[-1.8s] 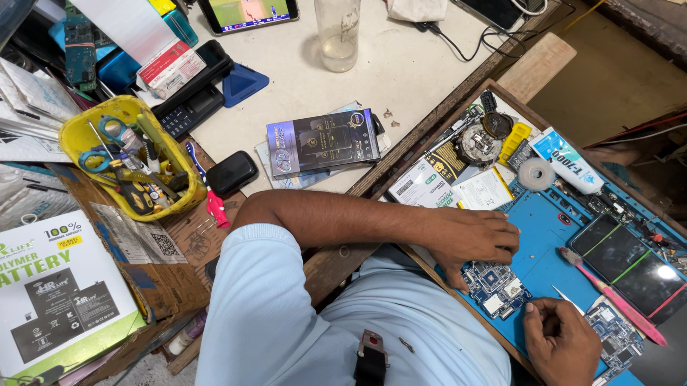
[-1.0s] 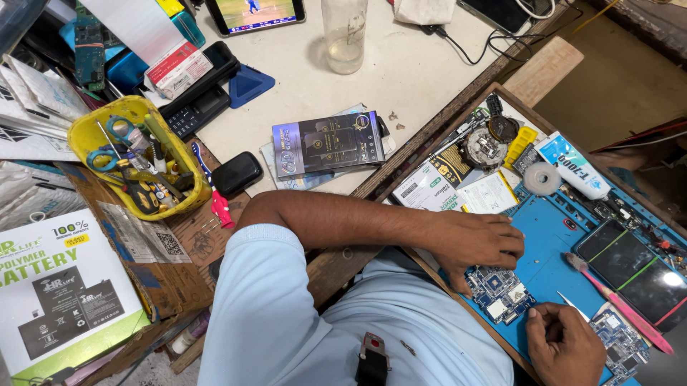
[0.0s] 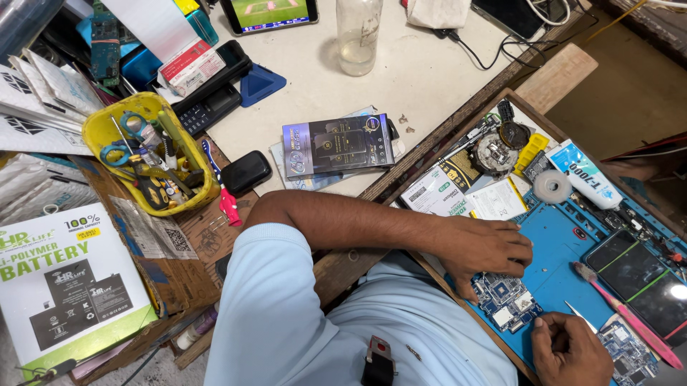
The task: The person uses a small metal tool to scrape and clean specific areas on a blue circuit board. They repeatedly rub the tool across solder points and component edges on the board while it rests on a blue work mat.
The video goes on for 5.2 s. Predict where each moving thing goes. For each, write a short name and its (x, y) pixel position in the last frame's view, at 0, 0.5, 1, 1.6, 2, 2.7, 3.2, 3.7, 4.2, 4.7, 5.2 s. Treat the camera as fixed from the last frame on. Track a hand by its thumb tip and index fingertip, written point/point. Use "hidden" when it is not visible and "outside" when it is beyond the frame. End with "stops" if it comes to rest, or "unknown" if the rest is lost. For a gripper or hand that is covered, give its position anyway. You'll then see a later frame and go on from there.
blue circuit board: (506, 301) (506, 299) (506, 299) (506, 299) (507, 304) (487, 301) (487, 301) (500, 304) stops
small metal scraping tool: hidden hidden hidden hidden hidden hidden hidden (556, 316) (545, 312) stops
left hand: (467, 298)/(511, 275) (468, 298)/(513, 275) (468, 300)/(512, 276) (468, 300)/(514, 276) (471, 319)/(536, 292) outside (470, 363)/(502, 361) (488, 300)/(532, 280) stops
right hand: (539, 321)/(547, 324) (539, 321)/(547, 322) (539, 322)/(547, 325) (539, 320)/(547, 324) (537, 322)/(546, 322) (539, 326)/(546, 325) (556, 317)/(562, 318) (554, 320)/(562, 316) (545, 318)/(551, 312) (540, 315)/(548, 312) (540, 316)/(544, 312)

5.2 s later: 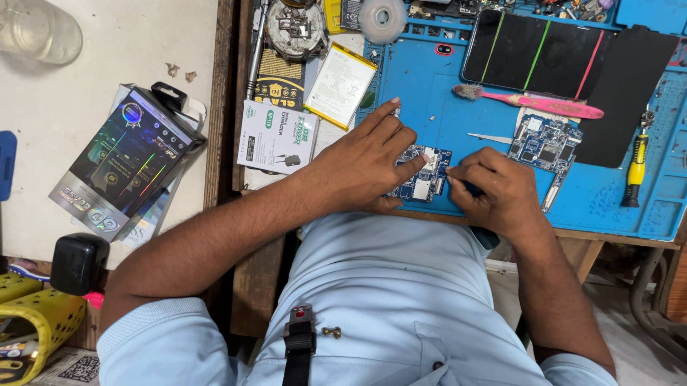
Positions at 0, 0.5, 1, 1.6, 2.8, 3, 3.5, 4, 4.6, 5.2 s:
left hand: (394, 202)/(420, 157) (394, 202)/(421, 158) (396, 207)/(425, 162) (390, 214)/(413, 176) (386, 213)/(413, 177) (388, 213)/(414, 177) (388, 214)/(416, 175) (388, 214)/(415, 174) (386, 214)/(412, 170) (388, 205)/(416, 164)

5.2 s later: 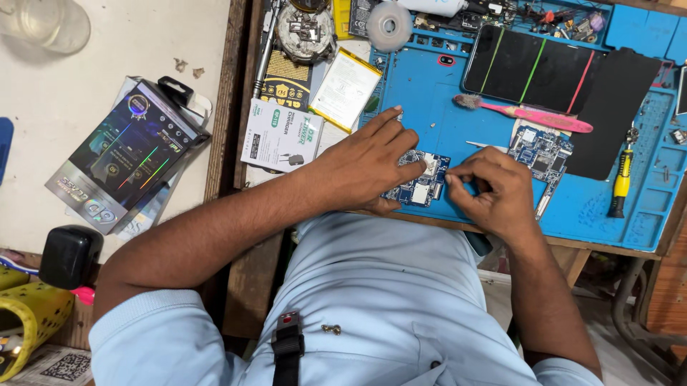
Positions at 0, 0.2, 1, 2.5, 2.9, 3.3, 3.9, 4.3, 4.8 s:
small metal scraping tool: (447, 173) (443, 180) (446, 169) (469, 168) (465, 168) (464, 170) (465, 170) (464, 169) (449, 177)
left hand: (390, 207)/(418, 168) (389, 210)/(418, 166) (390, 210)/(418, 165) (405, 209)/(419, 158) (382, 214)/(417, 146) (379, 205)/(407, 150) (387, 208)/(414, 152) (393, 211)/(408, 152) (387, 208)/(424, 159)
right hand: (446, 181)/(450, 173) (447, 184)/(449, 177) (448, 179)/(451, 171) (473, 171)/(477, 167) (471, 173)/(473, 166) (470, 175)/(472, 168) (472, 174)/(475, 169) (469, 173)/(472, 167) (455, 176)/(458, 174)

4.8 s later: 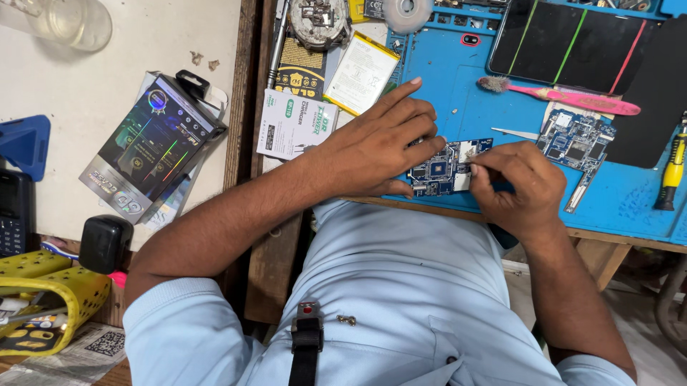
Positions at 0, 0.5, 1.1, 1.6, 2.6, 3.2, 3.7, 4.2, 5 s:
blue circuit board: (448, 168) (451, 155) (453, 158) (453, 157) (453, 158) stops
small metal scraping tool: (468, 162) (457, 163) (452, 170) (451, 173) (450, 175) (448, 178) (447, 178) (453, 165) (446, 175)
left hand: (401, 195)/(441, 143) (427, 213)/(445, 146) (421, 198)/(444, 107) (423, 195)/(448, 105) (423, 197)/(447, 105) (422, 198)/(447, 105) (419, 198)/(447, 107) stops
right hand: (475, 161)/(478, 159) (458, 168)/(465, 162) (456, 174)/(457, 168) (456, 175)/(459, 173) (455, 180)/(457, 174) (451, 184)/(454, 179) (453, 184)/(454, 179) (454, 171)/(459, 167) (449, 178)/(456, 176)

